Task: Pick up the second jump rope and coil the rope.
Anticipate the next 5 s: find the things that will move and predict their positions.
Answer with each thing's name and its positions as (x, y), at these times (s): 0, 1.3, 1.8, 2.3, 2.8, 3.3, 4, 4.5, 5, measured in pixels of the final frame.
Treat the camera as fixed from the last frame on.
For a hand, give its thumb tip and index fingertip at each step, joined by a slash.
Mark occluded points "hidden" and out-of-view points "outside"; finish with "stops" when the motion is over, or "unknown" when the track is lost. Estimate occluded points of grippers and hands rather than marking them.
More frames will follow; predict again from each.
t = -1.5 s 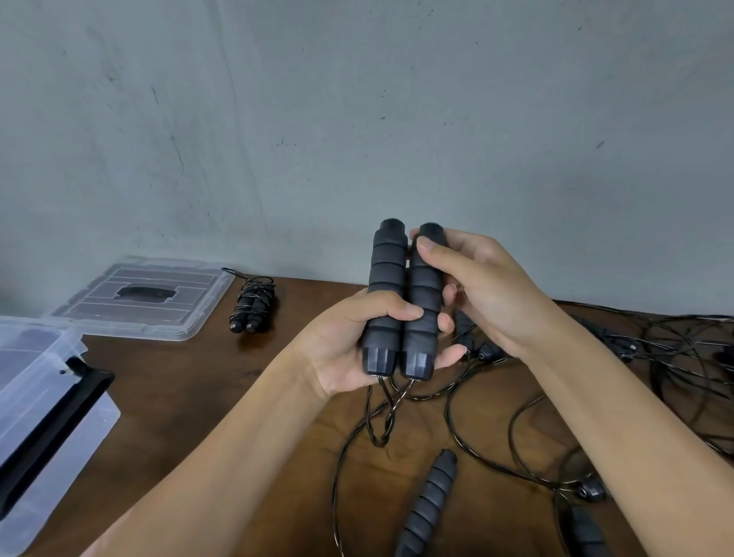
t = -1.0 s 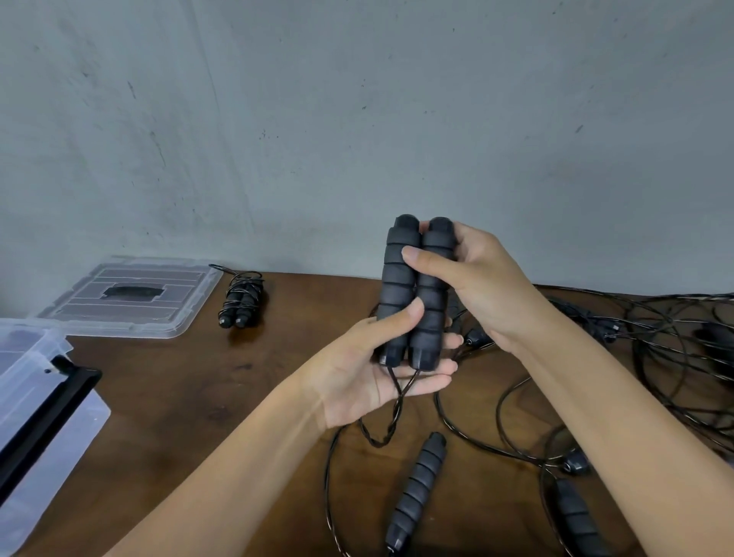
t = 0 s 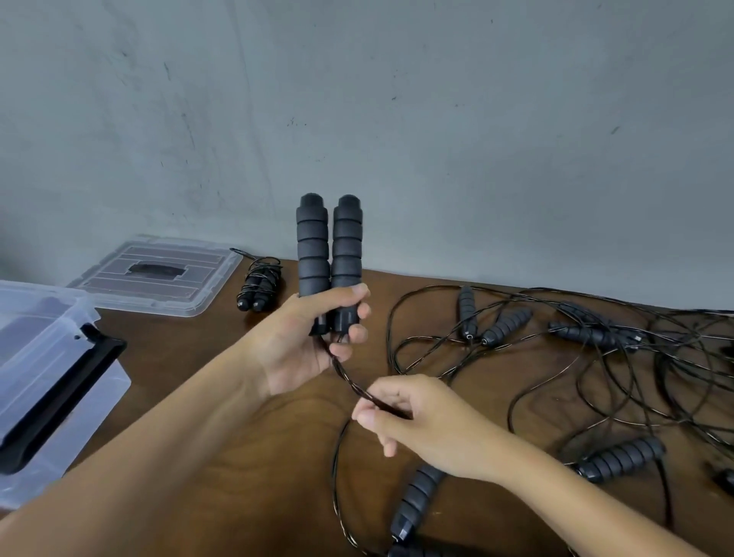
black jump rope with foam handles: (329, 264) (408, 357) (448, 408) (393, 324) (358, 319) (352, 328) (378, 365) (360, 345) (326, 309)
left hand: (370, 296)/(367, 295) (400, 419)/(396, 396) unknown
right hand: (363, 411)/(362, 424) (410, 319)/(415, 319) (404, 336)/(403, 323) (404, 353)/(408, 375) (412, 379)/(414, 401) (395, 345)/(376, 326) (377, 336)/(396, 331) (395, 328)/(382, 341) (388, 347)/(367, 333)

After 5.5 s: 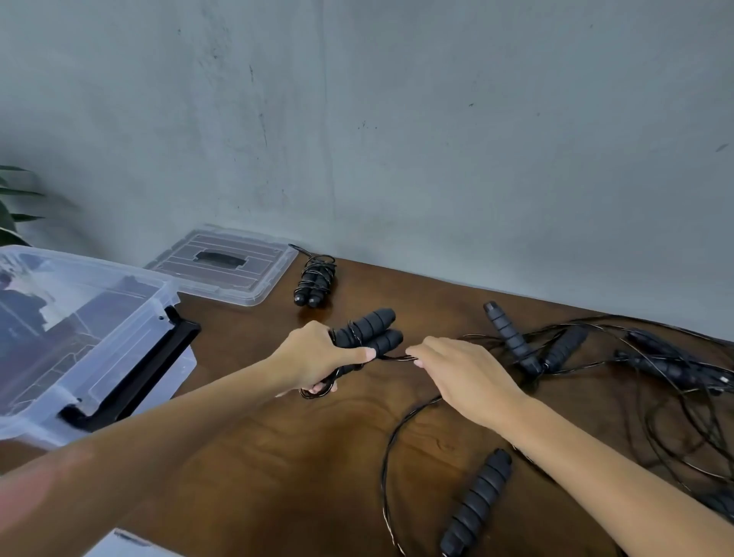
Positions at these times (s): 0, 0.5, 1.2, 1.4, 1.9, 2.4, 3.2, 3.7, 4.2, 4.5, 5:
black jump rope with foam handles: (356, 340) (344, 342) (321, 328) (314, 309) (297, 265) (304, 278) (306, 339) (331, 352) (367, 310) (345, 262) (325, 244)
left hand: (375, 351)/(342, 366) (354, 359)/(313, 347) (302, 338)/(278, 347) (294, 315)/(285, 343) (296, 263)/(295, 287) (314, 290)/(300, 298) (280, 349)/(275, 332) unknown
right hand: (427, 369)/(412, 355) (395, 348)/(397, 341) (376, 311)/(360, 309) (365, 308)/(362, 318) (374, 291)/(359, 273) (383, 274)/(371, 267) (340, 318)/(351, 316) (337, 320)/(340, 313) (385, 324)/(379, 325) (370, 312)/(362, 322) (383, 312)/(372, 303)

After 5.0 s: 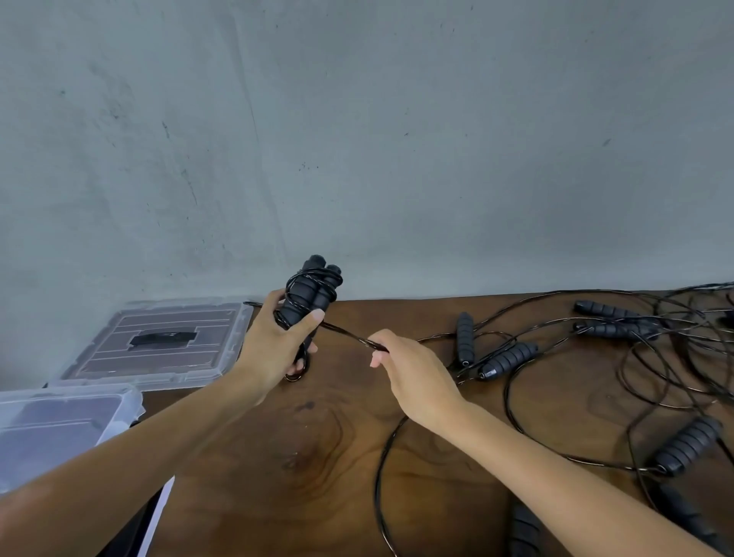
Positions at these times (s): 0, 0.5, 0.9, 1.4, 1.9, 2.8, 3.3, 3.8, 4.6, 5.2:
black jump rope with foam handles: (306, 299) (330, 306) (342, 312) (347, 311) (353, 312) (358, 309) (316, 372) (325, 403) (325, 386) (335, 424)
left hand: (319, 306)/(302, 292) (353, 324)/(325, 298) (359, 322)/(344, 324) (346, 296)/(357, 315) (362, 323)/(361, 322) (301, 289)/(365, 309) (326, 286)/(348, 359) (376, 345)/(376, 383) (362, 343)/(355, 351) (384, 426)/(352, 364)
right hand: (386, 353)/(371, 347) (390, 336)/(358, 315) (373, 329)/(362, 302) (368, 370)/(355, 310) (378, 360)/(378, 304) (393, 343)/(391, 297) (403, 369)/(360, 340) (403, 382)/(360, 362) (399, 368)/(405, 381) (373, 349)/(380, 348)

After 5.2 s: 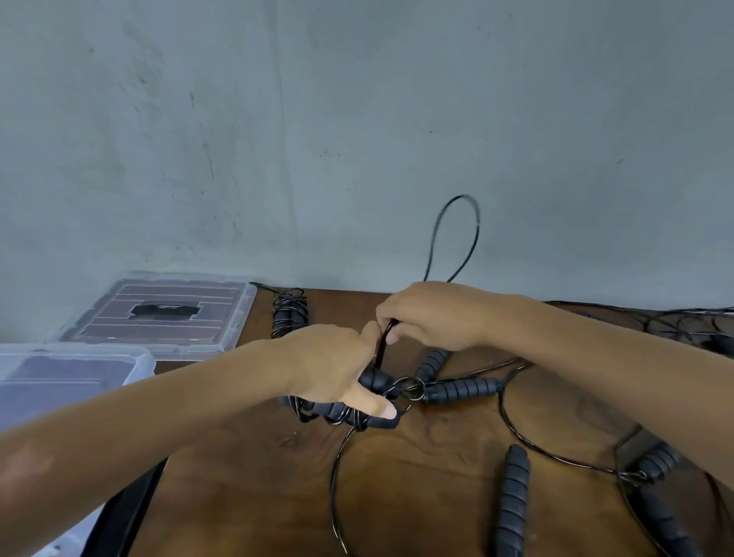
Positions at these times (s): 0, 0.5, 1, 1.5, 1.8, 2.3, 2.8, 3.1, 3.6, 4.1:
black jump rope with foam handles: (344, 404) (361, 376) (381, 378) (422, 385) (444, 429) (481, 436) (506, 420) (529, 410) (550, 428) (551, 434)
left hand: (393, 409)/(363, 349) (405, 332)/(389, 334) (435, 327)/(417, 342) (474, 346)/(464, 356) (519, 420)/(505, 410) (561, 425)/(530, 389) (550, 364)/(529, 373) (559, 354)/(544, 361) (549, 368)/(541, 355) (544, 363)/(561, 385)
right hand: (386, 335)/(393, 335) (404, 330)/(397, 325) (452, 341)/(441, 340) (485, 397)/(481, 406) (516, 392)/(487, 390) (528, 369)/(528, 372) (561, 397)/(525, 361) (566, 366)/(559, 344) (570, 379)/(567, 355) (579, 391)/(581, 374)

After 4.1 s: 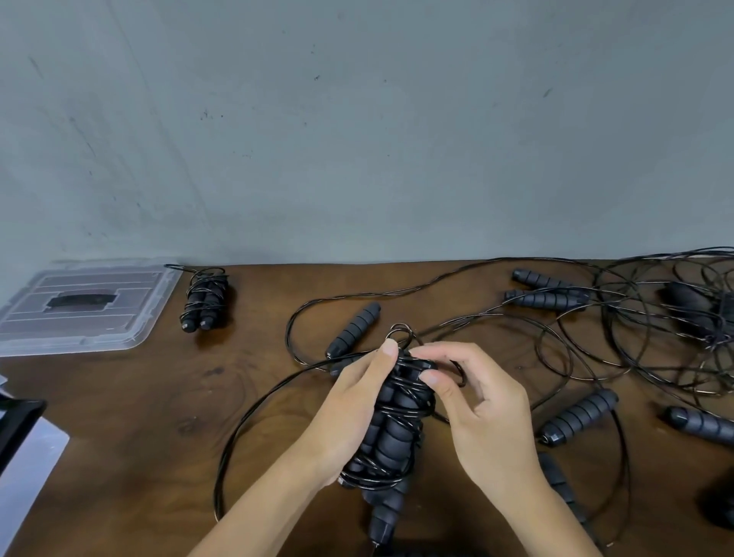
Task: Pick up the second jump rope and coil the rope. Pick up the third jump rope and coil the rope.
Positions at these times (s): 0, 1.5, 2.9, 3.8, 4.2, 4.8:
black jump rope with foam handles: (390, 419) (461, 397) (445, 470) (256, 444) (168, 390) (148, 427)
left hand: (393, 342)/(423, 363) (506, 394)/(454, 375) (471, 411)/(460, 422) (245, 414)/(271, 390) (185, 390)/(150, 365) (215, 385)/(185, 356)
right hand: (429, 370)/(419, 355) (503, 407)/(494, 364) (480, 406)/(473, 369) (292, 343)/(282, 336) (272, 374)/(262, 366) (308, 391)/(301, 384)

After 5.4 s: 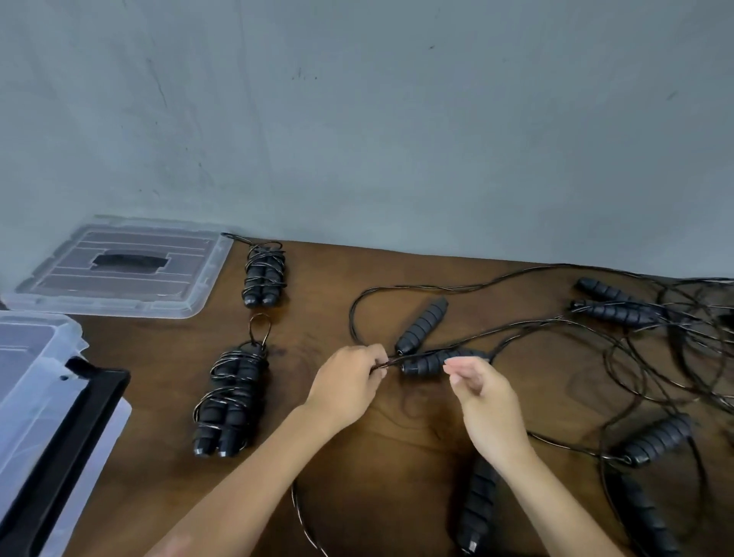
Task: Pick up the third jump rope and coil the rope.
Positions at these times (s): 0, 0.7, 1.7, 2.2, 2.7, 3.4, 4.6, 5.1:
black jump rope with foam handles: (431, 345) (433, 356) (430, 284) (512, 278) (596, 312) (566, 313) (646, 428) outside
left hand: (383, 368)/(385, 368) (424, 377)/(424, 337) (428, 297)/(428, 291) (527, 300)/(538, 292) (638, 350)/(635, 338) (633, 359)/(618, 368) (636, 491)/(623, 473) unknown
right hand: (456, 375)/(444, 364) (450, 368)/(438, 351) (479, 312)/(473, 303) (544, 238)/(533, 229) (600, 275)/(591, 254) (569, 464)/(544, 462) (708, 404)/(708, 410) (656, 419)/(664, 388)

